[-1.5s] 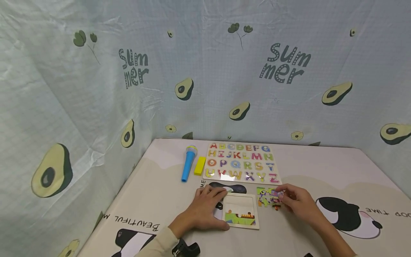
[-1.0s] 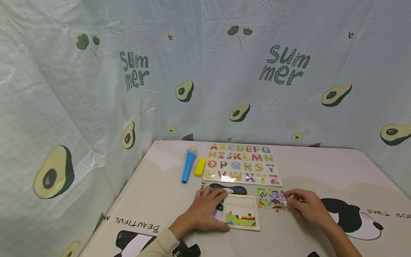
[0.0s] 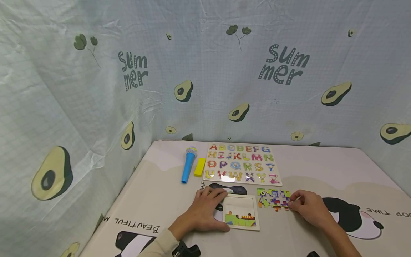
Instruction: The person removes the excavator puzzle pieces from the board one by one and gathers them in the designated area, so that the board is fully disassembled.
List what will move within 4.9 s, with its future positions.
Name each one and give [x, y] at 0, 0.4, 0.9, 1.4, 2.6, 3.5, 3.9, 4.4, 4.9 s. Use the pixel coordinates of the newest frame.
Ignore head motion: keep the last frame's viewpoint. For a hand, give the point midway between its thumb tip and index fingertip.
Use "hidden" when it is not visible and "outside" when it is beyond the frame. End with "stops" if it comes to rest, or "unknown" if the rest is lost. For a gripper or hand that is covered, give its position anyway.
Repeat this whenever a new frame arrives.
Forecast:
purple and red jigsaw piece: [286, 203] [286, 203] [289, 204] [314, 206] [336, 207] [296, 206] [287, 206] [286, 204] [283, 202]
right hand: [286, 203] [287, 204] [292, 204] [315, 205] [340, 207] [300, 207] [290, 208] [290, 208] [280, 203]

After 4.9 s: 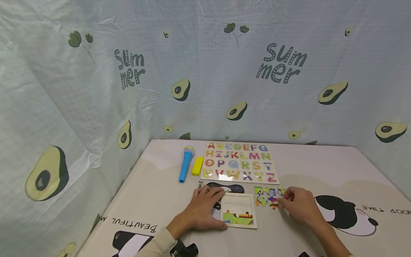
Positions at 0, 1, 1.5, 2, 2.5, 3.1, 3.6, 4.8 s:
green and blue corner jigsaw piece: [228, 217] [228, 217] [227, 216] [227, 214] [244, 211] [269, 215] [314, 213] [274, 213]
right hand: [278, 201] [223, 217] [224, 217] [224, 210] [241, 206] [263, 208] [308, 206] [269, 207]

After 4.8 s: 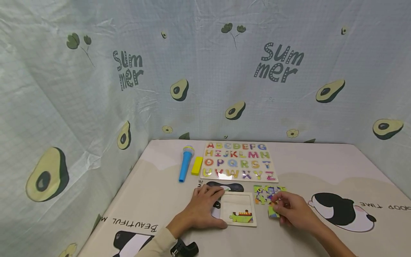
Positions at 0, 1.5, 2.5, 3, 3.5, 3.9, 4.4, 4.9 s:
green and blue corner jigsaw piece: [273, 211] hidden hidden hidden hidden [261, 213] stops
green edge jigsaw piece: [238, 218] [238, 218] [236, 217] [241, 213] [259, 210] [272, 212] stops
right hand: [268, 205] [249, 206] [235, 217] [239, 209] [257, 206] [270, 209] [275, 211] [270, 208]

